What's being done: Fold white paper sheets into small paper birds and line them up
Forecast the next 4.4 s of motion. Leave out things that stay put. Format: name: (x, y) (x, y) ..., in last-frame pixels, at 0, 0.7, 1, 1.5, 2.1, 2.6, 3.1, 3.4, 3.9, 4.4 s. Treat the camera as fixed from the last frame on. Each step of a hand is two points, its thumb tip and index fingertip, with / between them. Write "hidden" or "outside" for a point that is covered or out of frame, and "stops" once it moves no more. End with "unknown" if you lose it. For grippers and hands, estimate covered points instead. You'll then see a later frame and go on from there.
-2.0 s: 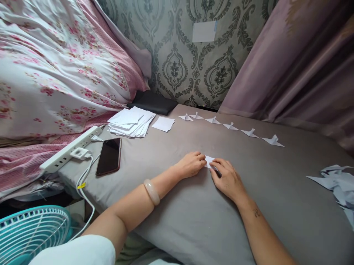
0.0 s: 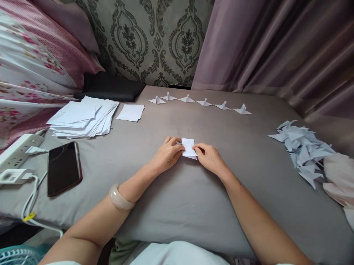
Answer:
left hand: (180, 150)/(186, 151) (184, 145)/(182, 149) (184, 145)/(181, 149) (182, 146)/(187, 147) (186, 150)/(185, 148) (186, 150)/(186, 148) (187, 150)/(185, 147) (183, 148)/(185, 147) (181, 150)/(181, 151) (181, 146)/(178, 149)
right hand: (196, 149)/(191, 150) (192, 146)/(195, 152) (192, 146)/(195, 152) (193, 147)/(193, 143) (196, 147)/(191, 141) (197, 149)/(190, 142) (196, 150)/(190, 144) (194, 150)/(190, 143) (192, 152)/(189, 152) (192, 148)/(193, 152)

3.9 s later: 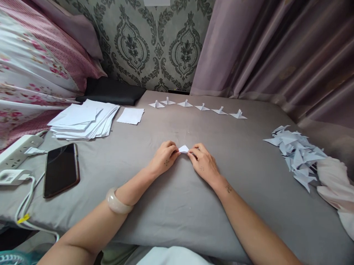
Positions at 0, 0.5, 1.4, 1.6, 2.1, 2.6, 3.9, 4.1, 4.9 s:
left hand: (179, 153)/(179, 154) (179, 149)/(176, 152) (180, 149)/(174, 152) (179, 149)/(175, 150) (177, 149)/(179, 152) (170, 155)/(177, 157) (187, 160)/(180, 159) (188, 159)/(180, 157) (182, 158)/(181, 159)
right hand: (190, 154)/(187, 155) (190, 151)/(190, 155) (190, 151)/(191, 155) (191, 151)/(193, 155) (190, 156)/(181, 153) (196, 158)/(188, 158) stops

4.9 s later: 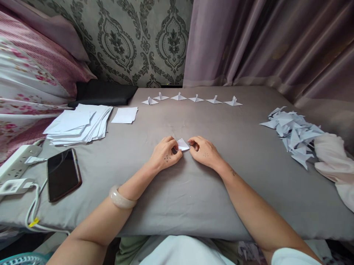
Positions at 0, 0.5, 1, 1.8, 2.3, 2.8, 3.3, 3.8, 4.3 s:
small white origami paper: (183, 145) (181, 144) (183, 139) (181, 137) (181, 138) (180, 140) (180, 143) (175, 138) (171, 140)
left hand: (179, 150)/(177, 151) (176, 151)/(179, 149) (182, 145)/(183, 140) (182, 144)/(182, 138) (182, 145)/(181, 137) (180, 141)/(177, 133) (178, 146)/(178, 137) (171, 139)/(166, 140) (164, 140)/(159, 134)
right hand: (193, 148)/(188, 144) (185, 144)/(184, 147) (187, 136)/(183, 140) (185, 140)/(182, 139) (183, 140)/(183, 141) (185, 142)/(184, 143) (189, 137)/(190, 140) (190, 140)/(190, 132) (185, 145)/(180, 145)

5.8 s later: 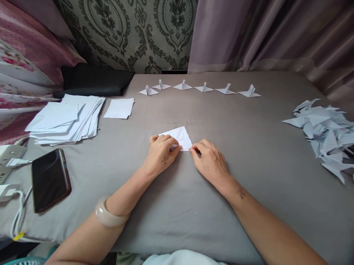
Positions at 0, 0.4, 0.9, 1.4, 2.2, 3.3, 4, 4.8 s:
left hand: (179, 146)/(177, 148) (179, 146)/(176, 147) (181, 150)/(174, 147) (166, 148)/(170, 149) (176, 149)/(180, 150) (171, 155)/(187, 152) (176, 145)/(176, 130) (180, 149)/(178, 154)
right hand: (193, 150)/(192, 152) (195, 149)/(197, 151) (193, 156)/(182, 154) (194, 157)/(183, 153) (193, 158)/(182, 155) (200, 150)/(198, 154) (188, 146)/(189, 146) (193, 148)/(192, 149)

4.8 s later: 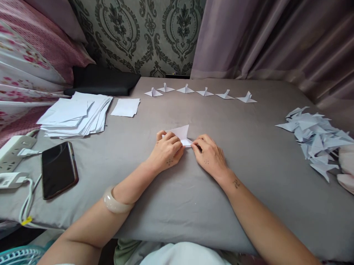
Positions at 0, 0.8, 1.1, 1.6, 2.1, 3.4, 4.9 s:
left hand: (183, 146)/(180, 151) (173, 143)/(178, 144) (175, 144)/(181, 142) (179, 145)/(176, 138) (179, 143)/(178, 134) (185, 147)/(180, 150) (186, 147)/(182, 149)
right hand: (194, 145)/(193, 147) (195, 151)/(184, 148) (195, 151)/(183, 146) (196, 151)/(184, 145) (197, 153)/(183, 148) (194, 144)/(190, 141) (193, 147)/(187, 146)

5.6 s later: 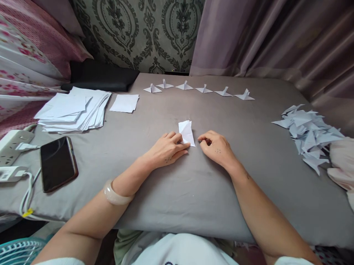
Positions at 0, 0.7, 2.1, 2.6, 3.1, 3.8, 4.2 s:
left hand: (187, 152)/(190, 146) (178, 141)/(181, 144) (188, 140)/(186, 138) (192, 151)/(195, 146) (187, 143)/(189, 140) (186, 146)/(181, 148) (185, 143)/(183, 140)
right hand: (204, 142)/(197, 142) (198, 140)/(192, 142) (198, 150)/(191, 152) (209, 151)/(199, 154) (196, 142)/(196, 142) (196, 142)/(195, 144) (196, 144)/(189, 144)

